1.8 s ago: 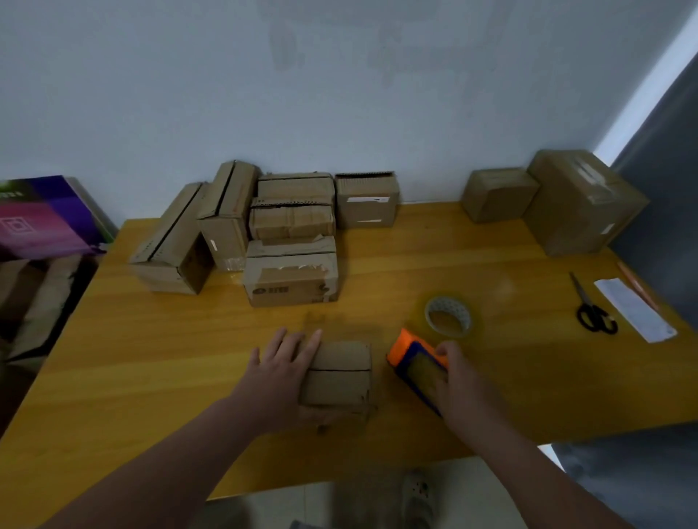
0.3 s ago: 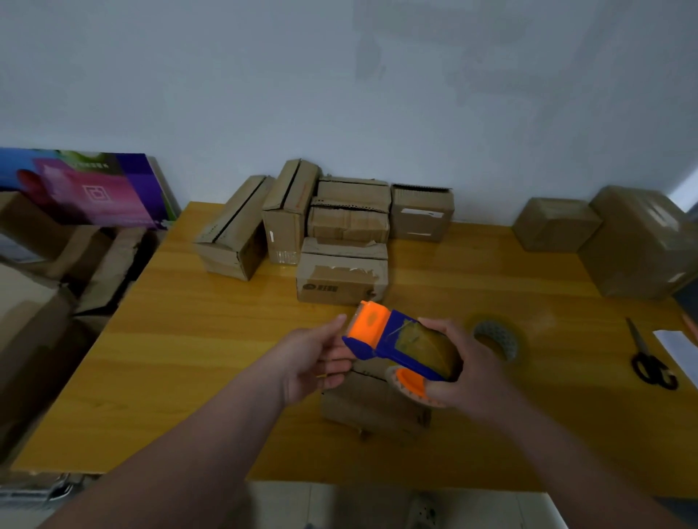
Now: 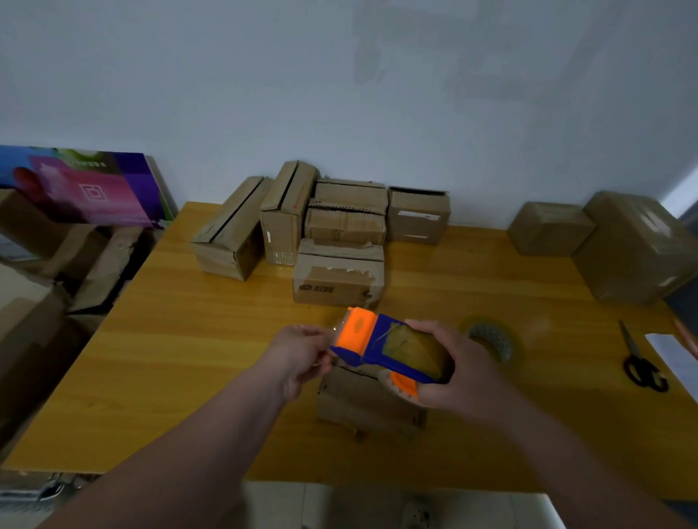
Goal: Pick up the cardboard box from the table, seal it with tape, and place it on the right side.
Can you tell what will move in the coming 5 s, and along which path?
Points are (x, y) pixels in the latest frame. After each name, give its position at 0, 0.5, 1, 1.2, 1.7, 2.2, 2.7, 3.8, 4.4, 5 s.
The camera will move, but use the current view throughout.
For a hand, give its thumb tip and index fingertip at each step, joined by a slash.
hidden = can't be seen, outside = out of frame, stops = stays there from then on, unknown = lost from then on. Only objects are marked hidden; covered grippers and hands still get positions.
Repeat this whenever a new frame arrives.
small cardboard box: (369, 397) (369, 397) (369, 397) (365, 398) (367, 401) (375, 401) (376, 391) (403, 390) (400, 396) (398, 396)
orange and blue tape dispenser: (393, 351) (389, 361) (381, 359) (381, 358) (383, 359) (389, 363) (446, 385) (483, 391) (492, 420) (482, 401)
left hand: (334, 340)/(337, 339) (307, 343)/(310, 362) (320, 367)/(315, 384) (319, 375)/(335, 348) (359, 403)/(358, 333) (367, 409)/(363, 342) (367, 403)/(360, 336) (409, 412)/(394, 343) stops
right hand: (394, 396)/(401, 324) (396, 391)/(389, 324) (389, 387)/(383, 322) (389, 387)/(385, 322) (387, 389)/(383, 322) (391, 387)/(387, 320) (447, 413)/(434, 343) (473, 395)/(445, 352) (494, 411)/(463, 375) (477, 391)/(467, 377)

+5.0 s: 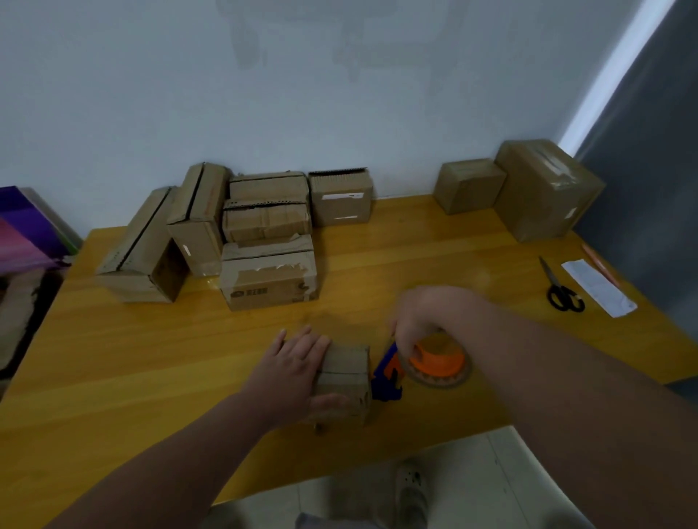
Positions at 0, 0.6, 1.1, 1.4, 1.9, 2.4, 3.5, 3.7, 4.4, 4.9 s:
small cardboard box: (334, 382) (329, 380) (320, 373) (321, 373) (310, 373) (304, 353) (304, 340) (297, 351) stops
orange and blue tape dispenser: (417, 364) (399, 353) (412, 362) (412, 362) (412, 362) (404, 364) (377, 321) (369, 322) (341, 331) (384, 368)
left hand: (349, 398)/(332, 330) (347, 398)/(330, 326) (332, 398)/(289, 357) (358, 414)/(315, 339) (385, 409)/(370, 345) (340, 394)/(358, 348) (319, 377)/(326, 321) (292, 304)/(303, 313) (294, 321)/(295, 324) (255, 353)/(250, 377)
right hand: (413, 356)/(406, 344) (410, 368)/(397, 327) (372, 429)/(376, 401) (369, 430)/(373, 408) (377, 404)/(361, 369) (408, 378)/(409, 357) (388, 346)/(391, 293) (389, 352)/(383, 292) (363, 364)/(351, 297) (401, 398)/(383, 341)

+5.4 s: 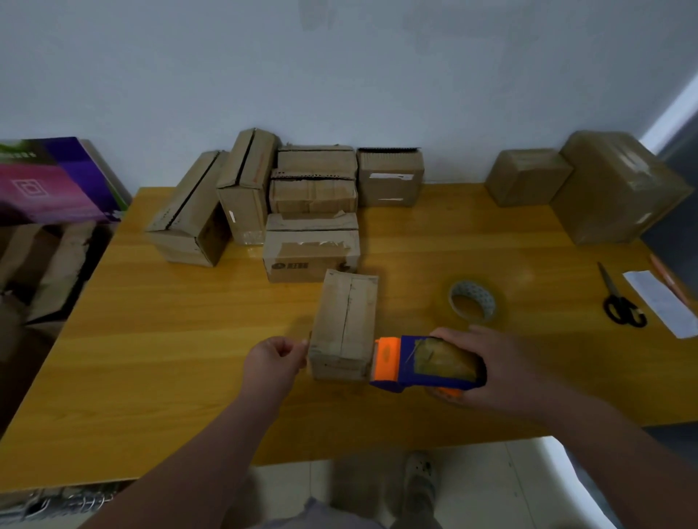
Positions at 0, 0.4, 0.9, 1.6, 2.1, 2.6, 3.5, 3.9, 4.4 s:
small cardboard box: (345, 325) (345, 325) (345, 324) (345, 323) (346, 320) (345, 320) (333, 323) (342, 356) (356, 365)
orange and blue tape dispenser: (428, 365) (423, 367) (416, 373) (437, 371) (419, 379) (421, 391) (449, 371) (461, 362) (461, 362)
left hand: (305, 336)/(303, 362) (297, 341)/(297, 350) (331, 353)/(302, 308) (376, 404)/(367, 326) (369, 403)/(367, 326) (336, 388)/(367, 326) (335, 277)/(346, 275) (351, 290)/(354, 288) (362, 304)/(369, 284)
right hand: (434, 397)/(422, 335) (439, 400)/(422, 336) (425, 404)/(415, 342) (435, 402)/(429, 331) (418, 380)/(396, 330) (421, 379)/(405, 348) (427, 367)/(432, 310) (365, 402)/(377, 302) (362, 393)/(375, 309)

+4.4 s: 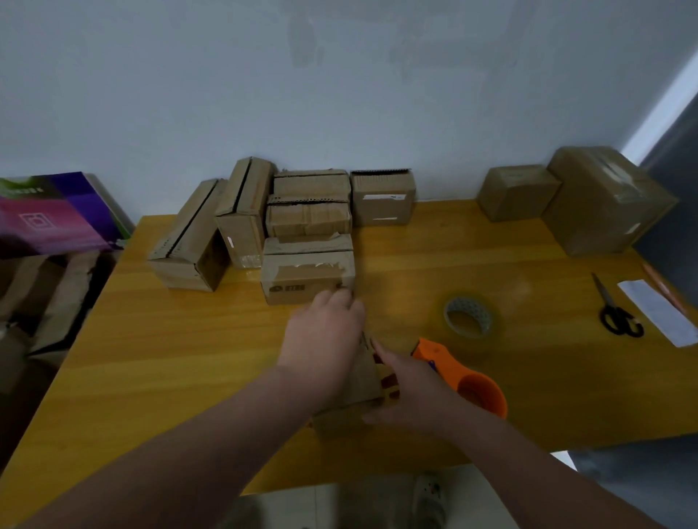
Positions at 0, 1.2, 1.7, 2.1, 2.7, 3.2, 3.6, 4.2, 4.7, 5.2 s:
small cardboard box: (351, 387) (325, 373) (327, 373) (328, 371) (325, 374) (327, 377) (328, 375) (331, 368) (329, 372) (329, 374)
left hand: (356, 326)/(363, 305) (329, 417)/(344, 353) (326, 418)/(346, 361) (332, 385)/(349, 358) (333, 368)/(325, 306) (334, 366)/(337, 315) (333, 361)/(336, 336) (326, 414)/(328, 368) (328, 417)/(328, 373) (329, 419)/(330, 373)
right hand: (359, 415)/(370, 329) (356, 365)/(349, 345) (351, 342)/(364, 357) (359, 327)/(359, 319) (336, 335)/(334, 309) (335, 337)/(333, 312) (336, 354)/(359, 290) (345, 406)/(340, 304) (364, 412)/(316, 326) (365, 405)/(318, 319)

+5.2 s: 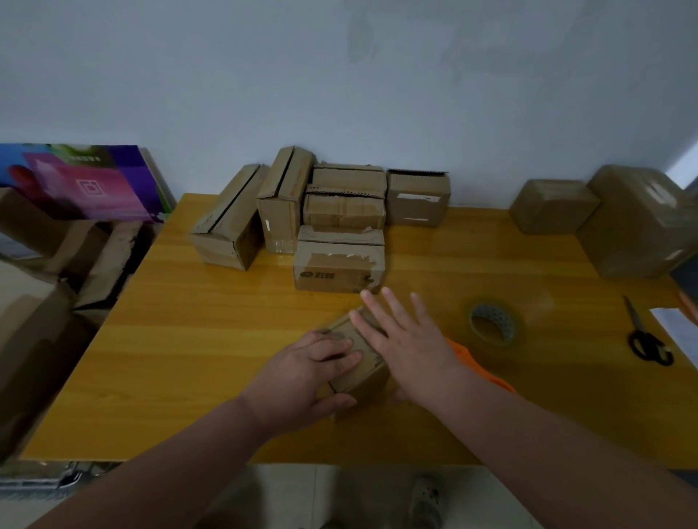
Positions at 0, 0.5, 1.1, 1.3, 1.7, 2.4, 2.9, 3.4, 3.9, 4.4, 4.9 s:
small cardboard box: (353, 360) (353, 351) (352, 356) (361, 358) (365, 345) (357, 343) stops
orange and blue tape dispenser: (473, 366) (473, 366) (462, 377) (460, 375) (452, 340) (427, 325) (413, 330) (407, 328) (449, 372) (441, 378) (424, 377)
left hand: (353, 399)/(356, 358) (354, 359)/(331, 287) (306, 328)/(308, 297) (347, 328)/(344, 302) (375, 381)/(388, 333) (350, 275)/(361, 307) (361, 296)/(366, 305) (335, 281)/(360, 304) (299, 311)/(298, 327) (308, 327)/(306, 352) (314, 336)/(316, 359)
right hand: (386, 393)/(351, 305) (418, 368)/(423, 306) (469, 389)/(471, 356) (472, 391)/(469, 355) (460, 320)/(467, 314) (424, 361)/(435, 298) (417, 369)/(423, 303) (410, 367)/(421, 295) (460, 403)/(444, 329) (444, 409)/(434, 339) (431, 409)/(422, 341)

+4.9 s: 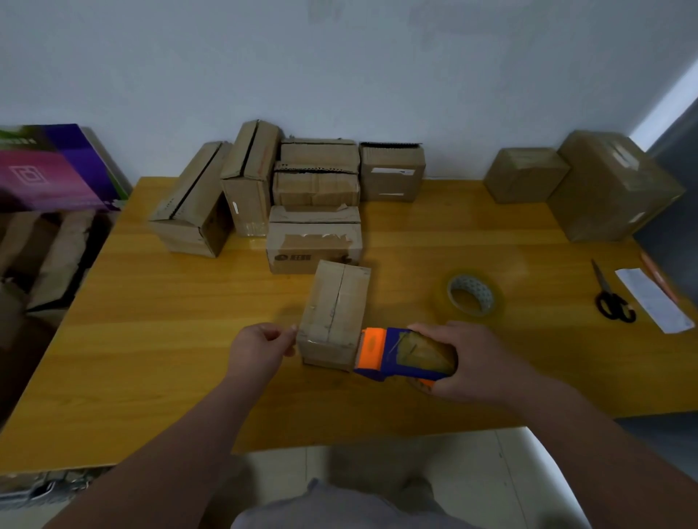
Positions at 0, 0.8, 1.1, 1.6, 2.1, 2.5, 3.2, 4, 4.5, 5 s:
small cardboard box: (334, 314) (334, 314) (361, 318) (379, 334) (388, 334) (376, 326) (371, 320) (390, 421) (395, 424) (383, 414)
orange and blue tape dispenser: (407, 354) (405, 356) (407, 356) (415, 363) (468, 367) (416, 371) (441, 342) (470, 357) (475, 364) (475, 364)
left hand: (293, 321)/(296, 345) (293, 339)/(286, 320) (333, 362)/(317, 309) (354, 385)/(357, 320) (347, 384)/(361, 319) (344, 386)/(362, 318) (336, 338)/(362, 307) (364, 320)/(370, 308) (382, 366)/(376, 326) (370, 387)/(362, 362)
right hand: (414, 384)/(403, 318) (413, 385)/(401, 317) (416, 386)/(402, 316) (418, 386)/(405, 315) (468, 387)/(435, 317) (406, 381)/(388, 323) (441, 340)/(436, 303) (411, 376)/(405, 325) (398, 375)/(388, 318) (397, 407)/(371, 357)

